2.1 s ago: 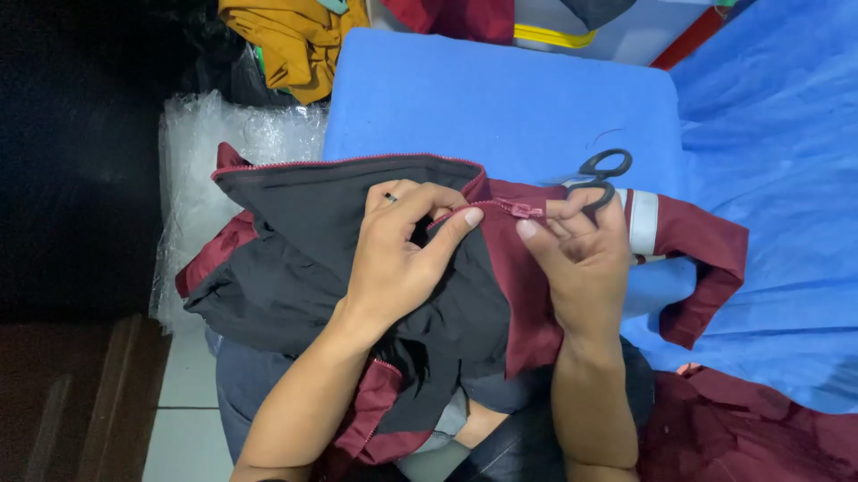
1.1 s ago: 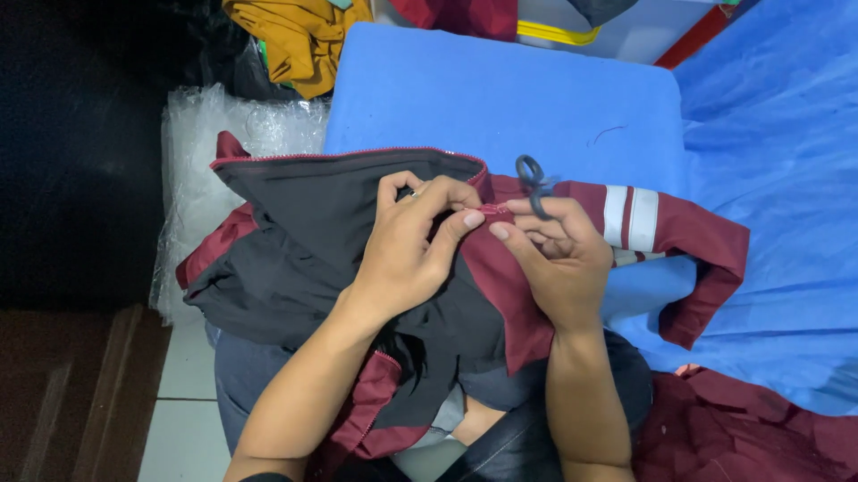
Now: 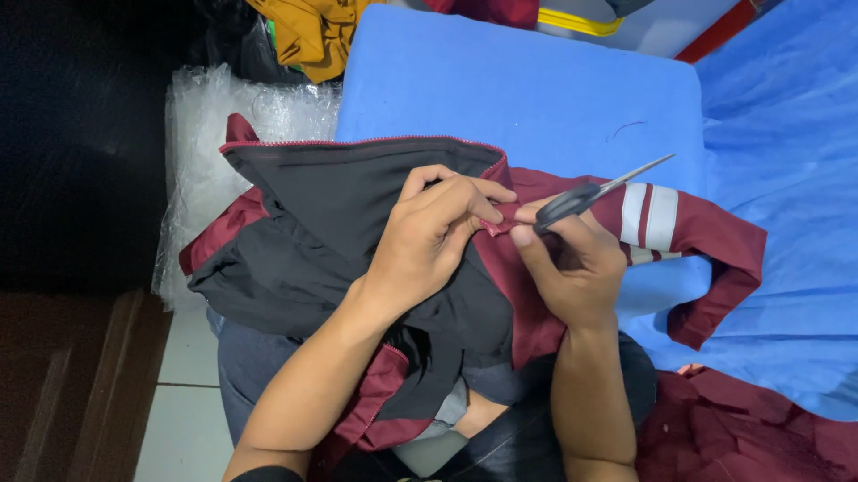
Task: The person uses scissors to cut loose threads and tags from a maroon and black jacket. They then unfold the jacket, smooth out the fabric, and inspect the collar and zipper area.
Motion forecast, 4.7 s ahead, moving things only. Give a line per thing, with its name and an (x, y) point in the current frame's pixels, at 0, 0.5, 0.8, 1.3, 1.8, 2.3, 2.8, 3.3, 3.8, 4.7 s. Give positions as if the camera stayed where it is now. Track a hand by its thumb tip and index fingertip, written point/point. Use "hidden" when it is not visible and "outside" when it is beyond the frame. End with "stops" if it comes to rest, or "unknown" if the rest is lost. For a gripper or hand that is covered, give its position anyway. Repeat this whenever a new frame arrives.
black-handled scissors: (591, 194) (601, 181) (603, 175) (622, 173) (641, 191) (754, 177) (615, 192) (616, 220) (618, 204) (621, 203)
left hand: (493, 212)/(497, 221) (495, 225)/(505, 249) (516, 236)/(517, 232) (515, 229)/(515, 199) (516, 233)/(515, 197) (512, 230)/(517, 225) (510, 234)/(517, 226) (512, 237)/(517, 227) (515, 233)/(526, 215) (501, 222)/(505, 219)
right hand: (516, 225)/(519, 213) (536, 210)/(533, 208) (541, 210)/(539, 213) (558, 196)/(553, 205) (533, 220)/(552, 214) (654, 179)/(680, 198) (541, 257)/(602, 261) (521, 221)/(555, 268) (534, 212)/(575, 263) (528, 210)/(569, 251)

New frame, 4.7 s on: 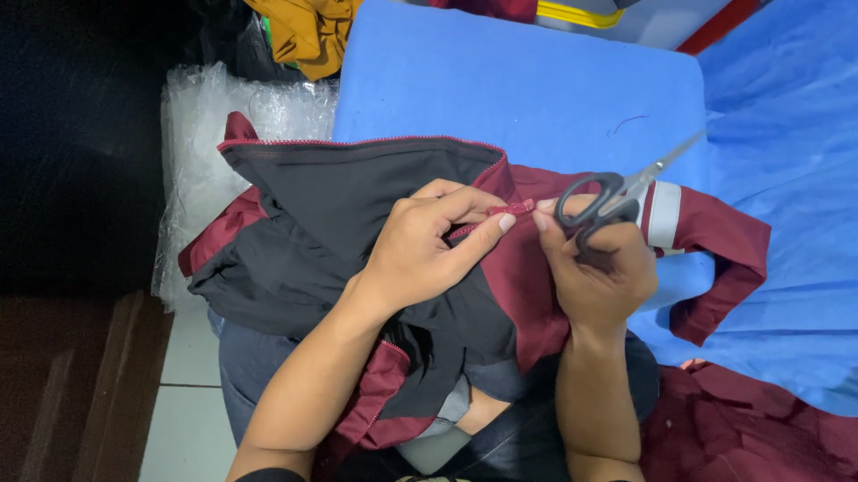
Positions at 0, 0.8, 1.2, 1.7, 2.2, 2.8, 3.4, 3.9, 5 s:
black-handled scissors: (623, 198) (699, 197) (626, 198) (572, 261) (562, 257) (563, 262) (566, 268) (596, 256) (558, 266)
left hand: (501, 220)/(506, 217) (502, 214)/(502, 220) (498, 211)/(495, 228) (501, 215)/(481, 232) (503, 216)/(496, 233) (503, 215)/(489, 243) (505, 224)/(477, 255) (501, 223)/(491, 225) (482, 205)/(486, 220)
right hand: (529, 206)/(571, 248) (607, 241)/(659, 249) (604, 206)/(603, 213) (572, 295)/(616, 291) (572, 290)/(605, 285) (575, 296)/(600, 286) (577, 292)/(593, 286) (589, 295)/(630, 291) (559, 284)/(601, 289)

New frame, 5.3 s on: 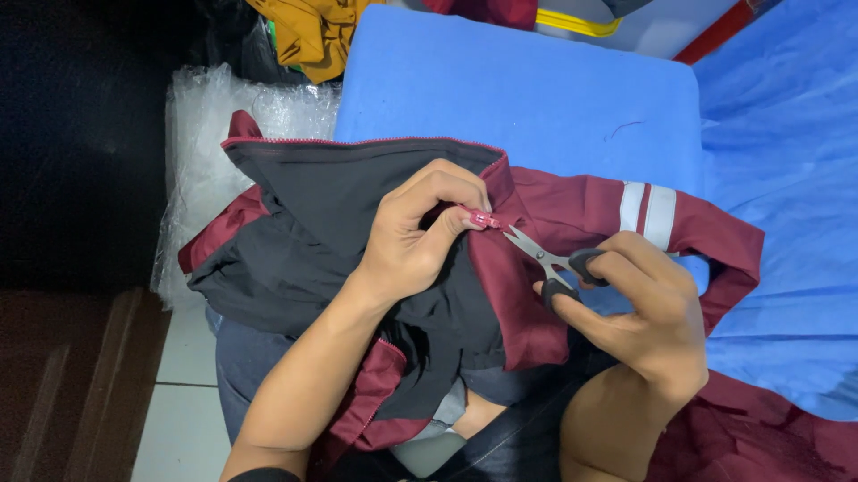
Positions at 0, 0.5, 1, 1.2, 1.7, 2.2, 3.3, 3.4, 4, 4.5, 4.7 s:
black-handled scissors: (550, 262) (548, 269) (562, 266) (566, 266) (564, 255) (563, 255) (570, 249) (571, 256) (543, 262) (544, 257) (550, 257)
left hand: (473, 205)/(482, 218) (472, 211)/(482, 225) (470, 206)/(489, 221) (483, 215)/(491, 214) (488, 218)/(482, 216) (491, 223)/(484, 219) (479, 211)/(481, 215) stops
right hand: (550, 278)/(591, 288) (548, 287)/(580, 291) (552, 294)/(603, 301) (557, 295)/(600, 301) (565, 279)/(599, 282) (569, 282)/(600, 292) (561, 277)/(604, 292) (559, 284)/(598, 287) (546, 282)/(576, 280) (540, 275)/(574, 274) (545, 270)/(586, 282)

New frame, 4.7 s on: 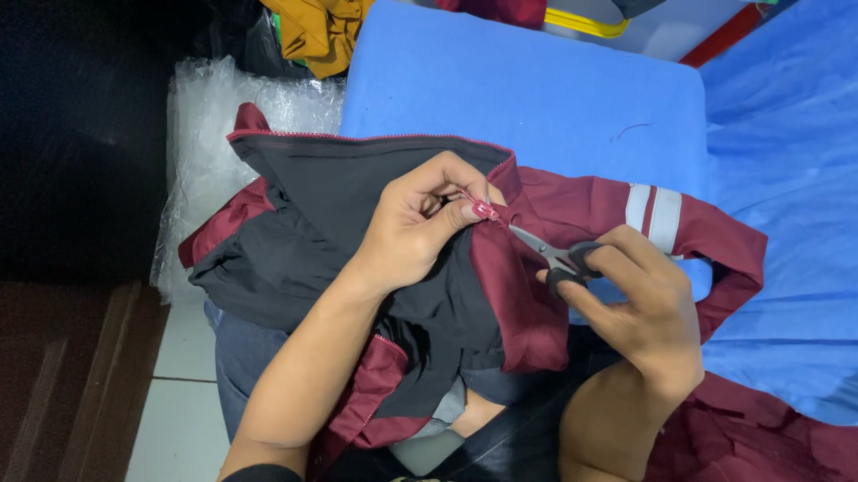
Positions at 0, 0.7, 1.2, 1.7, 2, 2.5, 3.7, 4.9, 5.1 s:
black-handled scissors: (556, 257) (630, 224) (595, 181) (594, 217) (691, 214) (746, 262) (542, 200) (553, 197) (554, 192)
left hand: (485, 205)/(483, 204) (485, 247)/(515, 242) (507, 251)/(541, 229) (526, 262)/(517, 199) (526, 236)/(530, 209) (506, 213)/(503, 218) (504, 235)/(506, 235) (512, 257)/(510, 240) (519, 260)/(512, 255)
right hand: (551, 270)/(592, 283) (635, 232)/(592, 191) (564, 228)/(565, 206) (576, 218)/(584, 233) (669, 225)/(662, 255) (706, 246)/(664, 260) (535, 215)/(519, 239) (541, 212)/(526, 234) (552, 211)/(526, 235)

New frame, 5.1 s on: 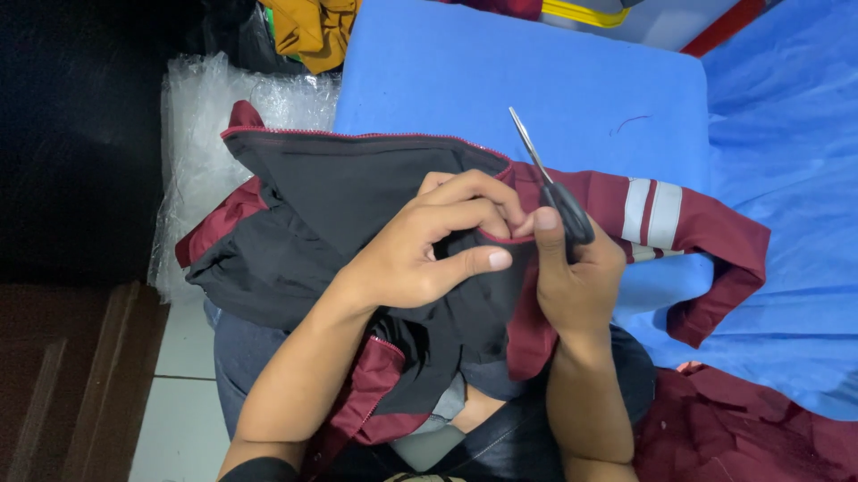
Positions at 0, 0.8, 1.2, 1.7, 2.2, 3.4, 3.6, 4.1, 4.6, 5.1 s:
black-handled scissors: (551, 187) (580, 218) (555, 270) (541, 268) (544, 264) (545, 271) (546, 271) (643, 190) (683, 183) (569, 199)
left hand: (514, 257)/(507, 252) (497, 227)/(503, 241) (483, 222)/(499, 229) (486, 229)/(499, 241) (489, 224)/(498, 240) (489, 226)/(492, 245) (489, 228)/(493, 246) (505, 245)/(509, 240) (484, 292)/(507, 285) (455, 244)/(503, 265)
right hand: (549, 207)/(523, 232) (560, 239)/(564, 222) (558, 300)/(583, 287) (552, 294)/(571, 283) (552, 290)/(570, 277) (550, 300)/(573, 291) (551, 294)/(568, 293) (626, 198)/(623, 264) (699, 224)/(622, 220) (517, 317)/(582, 264)

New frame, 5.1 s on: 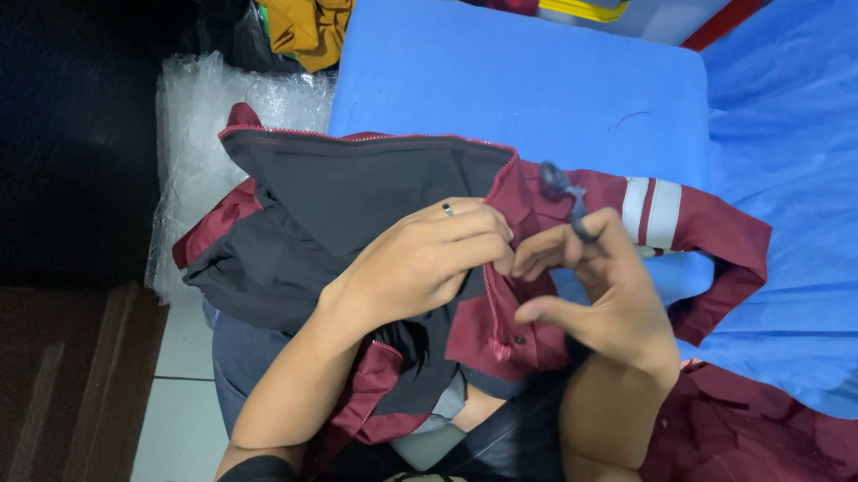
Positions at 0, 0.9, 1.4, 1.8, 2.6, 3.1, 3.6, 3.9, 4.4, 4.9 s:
maroon and black jacket: (355, 225) (355, 225) (354, 217) (355, 220) (368, 228) (366, 230) (370, 232) (377, 227) (366, 229) (364, 231)
black-handled scissors: (567, 198) (567, 190) (591, 185) (581, 188) (594, 187) (577, 194) (580, 198) (626, 195) (568, 208) (594, 203)
left hand: (452, 243)/(501, 265) (481, 286)/(458, 288) (469, 278)/(497, 262) (483, 254)/(492, 263) (508, 272)/(522, 258) (506, 264)/(513, 260) (521, 294)/(528, 284) (502, 285)/(511, 278) (504, 234)/(513, 251) (522, 249)/(522, 242)
right hand: (515, 317)/(581, 263) (498, 256)/(567, 256) (517, 243)/(578, 249) (513, 254)/(571, 252) (532, 247)/(561, 231) (520, 249)/(571, 249) (552, 230)/(592, 249) (583, 219)/(626, 261) (527, 244)/(575, 276) (546, 235)/(599, 272)

